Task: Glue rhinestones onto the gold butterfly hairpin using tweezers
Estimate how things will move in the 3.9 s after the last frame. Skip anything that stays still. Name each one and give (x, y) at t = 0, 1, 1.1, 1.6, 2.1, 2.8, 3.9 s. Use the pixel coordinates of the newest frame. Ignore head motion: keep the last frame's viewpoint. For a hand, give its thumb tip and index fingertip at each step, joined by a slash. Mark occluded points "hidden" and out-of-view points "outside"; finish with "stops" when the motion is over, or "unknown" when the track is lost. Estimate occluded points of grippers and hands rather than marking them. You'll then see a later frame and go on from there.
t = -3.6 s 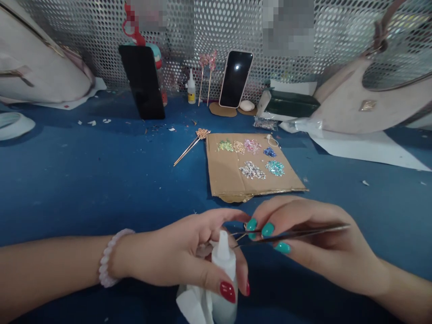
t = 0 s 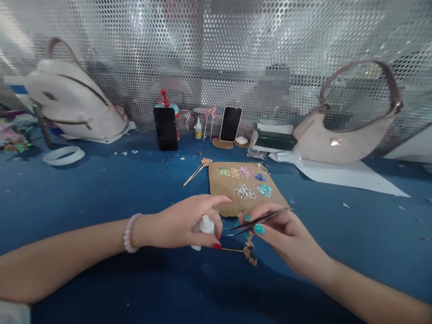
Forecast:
white glue bottle with yellow label: (204, 229) (201, 221) (204, 230) (208, 266) (209, 271) (209, 270) (205, 277)
metal tweezers: (260, 221) (261, 212) (264, 213) (272, 237) (273, 237) (254, 219) (276, 249)
crumpled white tissue: (196, 248) (186, 260) (184, 274) (172, 296) (173, 300) (171, 298) (160, 300)
left hand: (222, 246)/(235, 208) (218, 220)/(212, 216) (223, 228)/(214, 223) (231, 270)/(221, 261) (235, 277)/(223, 271) (229, 276)/(223, 267) (222, 308)/(222, 277)
right hand: (251, 226)/(249, 222) (255, 214)/(252, 211) (256, 216)/(254, 212) (257, 241)/(256, 238) (259, 235)/(258, 241) (253, 221)/(254, 221) (264, 250)/(262, 255)

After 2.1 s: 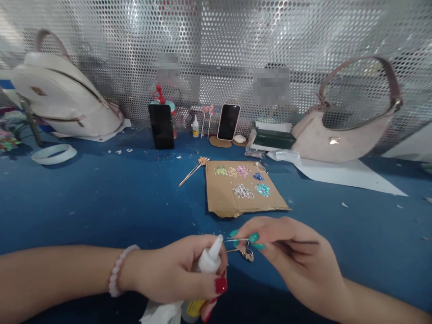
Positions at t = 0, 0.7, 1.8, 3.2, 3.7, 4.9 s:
metal tweezers: (271, 241) (252, 222) (274, 256) (270, 243) (250, 219) (271, 231)
crumpled white tissue: (162, 313) (160, 310) (147, 313) (149, 311) (164, 307) (165, 307)
left hand: (230, 286)/(218, 277) (223, 285)/(218, 273) (215, 323)/(216, 285) (218, 300)/(220, 276) (224, 275)/(221, 267) (216, 247)/(247, 270)
right hand: (256, 239)/(256, 247) (250, 224)/(251, 224) (262, 256)/(260, 264) (253, 246)/(254, 246) (247, 218)/(250, 223) (263, 234)/(258, 231)

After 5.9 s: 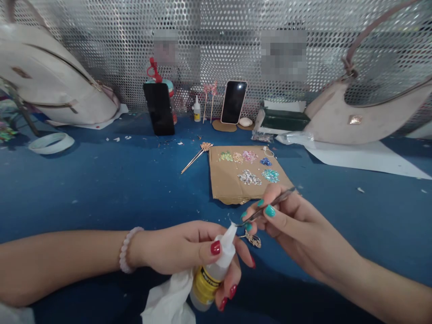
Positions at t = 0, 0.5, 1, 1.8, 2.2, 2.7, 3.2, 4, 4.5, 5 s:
white glue bottle with yellow label: (213, 270) (211, 263) (216, 258) (213, 240) (214, 241) (214, 237) (217, 228) (219, 233) stops
metal tweezers: (267, 206) (297, 229) (279, 220) (297, 237) (288, 228) (278, 218) (292, 231) (294, 227) (269, 200) (278, 216)
crumpled white tissue: (170, 302) (167, 300) (176, 300) (183, 293) (185, 287) (187, 285) (189, 289) (187, 291) (188, 287) (187, 287)
left hand: (227, 247)/(257, 272) (227, 248)/(255, 276) (233, 272)/(254, 273) (237, 270)/(231, 251) (237, 265)/(233, 245) (236, 259)/(229, 241) (221, 237)/(220, 240) (223, 245)/(224, 235) (225, 240)/(220, 225) (226, 243)/(224, 230)
right hand: (264, 208)/(268, 210) (283, 229)/(281, 233) (271, 221)/(274, 224) (275, 235)/(272, 238) (278, 231)/(273, 235) (272, 225)/(269, 225) (275, 230)/(271, 229) (274, 222)/(271, 229) (267, 202)/(266, 201) (266, 218)/(261, 215)

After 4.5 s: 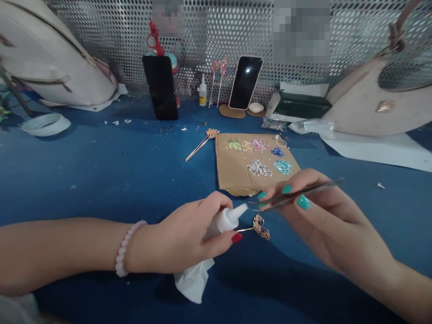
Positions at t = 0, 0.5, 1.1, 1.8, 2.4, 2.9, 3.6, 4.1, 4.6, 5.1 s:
white glue bottle with yellow label: (223, 222) (224, 225) (225, 228) (224, 224) (225, 230) (227, 233) (229, 223) (228, 227) (228, 229) (228, 232)
metal tweezers: (294, 194) (306, 214) (292, 200) (299, 205) (296, 207) (325, 226) (321, 222) (318, 219) (324, 223) (331, 224)
crumpled white tissue: (193, 280) (193, 280) (193, 276) (193, 275) (191, 282) (188, 290) (189, 283) (189, 280) (189, 285) (188, 294)
left hand: (233, 234)/(227, 217) (234, 237)/(232, 223) (235, 240)/(231, 230) (234, 237)/(230, 224) (240, 245)/(227, 236) (241, 249)/(227, 240) (217, 234)/(231, 230) (234, 240)/(230, 220) (230, 245)/(229, 231) (237, 253)/(226, 240)
right hand: (291, 197)/(291, 196) (288, 215)/(284, 212) (286, 200)/(286, 203) (287, 207)/(285, 207) (288, 207)/(289, 209) (302, 219)/(300, 227) (305, 227)/(300, 222) (302, 223)/(299, 218) (305, 224)/(303, 222) (300, 218)/(297, 224)

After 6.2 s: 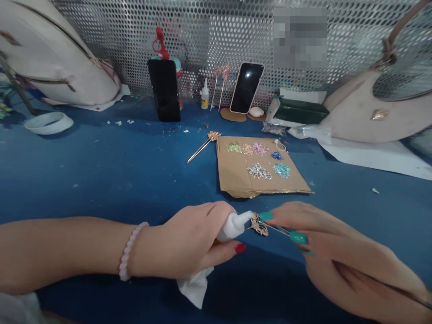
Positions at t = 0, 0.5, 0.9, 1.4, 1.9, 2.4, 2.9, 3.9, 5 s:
white glue bottle with yellow label: (231, 227) (231, 224) (230, 221) (230, 222) (237, 247) (237, 243) (237, 245) (231, 227) (235, 234)
metal tweezers: (334, 262) (329, 229) (289, 196) (294, 195) (281, 260) (279, 273) (283, 281) (322, 223) (319, 219)
left hand: (235, 241)/(231, 229) (231, 236)/(230, 227) (223, 233)/(228, 230) (223, 231)/(228, 229) (237, 257)/(236, 241) (234, 249)/(234, 238) (234, 252)/(231, 241) (233, 238)/(233, 229) (233, 240)/(231, 234)
right hand: (296, 242)/(280, 248) (294, 220)/(291, 220) (284, 194)/(285, 198) (294, 193)/(292, 193) (266, 249)/(262, 257) (273, 246)/(256, 253) (275, 251)/(258, 257) (281, 225)/(275, 222) (276, 226)/(276, 240)

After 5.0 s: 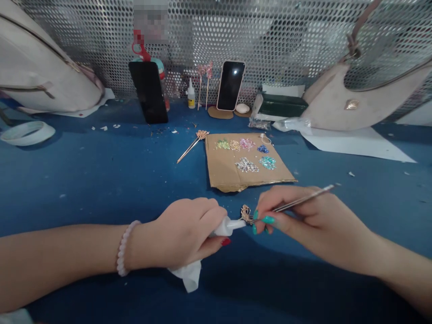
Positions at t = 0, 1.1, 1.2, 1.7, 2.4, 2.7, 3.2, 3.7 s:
white glue bottle with yellow label: (224, 227) (230, 246) (230, 246) (231, 247) (226, 240) (225, 236) (211, 192) (211, 189)
metal tweezers: (294, 203) (257, 220) (257, 220) (261, 220) (280, 209) (279, 204) (278, 188) (278, 182)
crumpled white tissue: (188, 274) (187, 283) (187, 283) (186, 284) (185, 283) (186, 281) (185, 238) (182, 238)
gold butterfly hairpin: (246, 214) (241, 216) (241, 215) (242, 214) (245, 214) (246, 215) (251, 227) (251, 227)
left hand: (222, 232)/(221, 227) (234, 258)/(224, 236) (234, 258)/(224, 237) (235, 258)/(224, 239) (229, 247)/(225, 235) (228, 246)/(223, 234) (219, 199)/(223, 192) (220, 198)/(225, 186)
right hand: (258, 214)/(259, 227) (250, 215)/(256, 232) (251, 216)/(257, 232) (255, 215)/(261, 231) (273, 204)/(278, 220) (279, 202)/(275, 216) (278, 186)/(269, 194) (276, 183)/(267, 186)

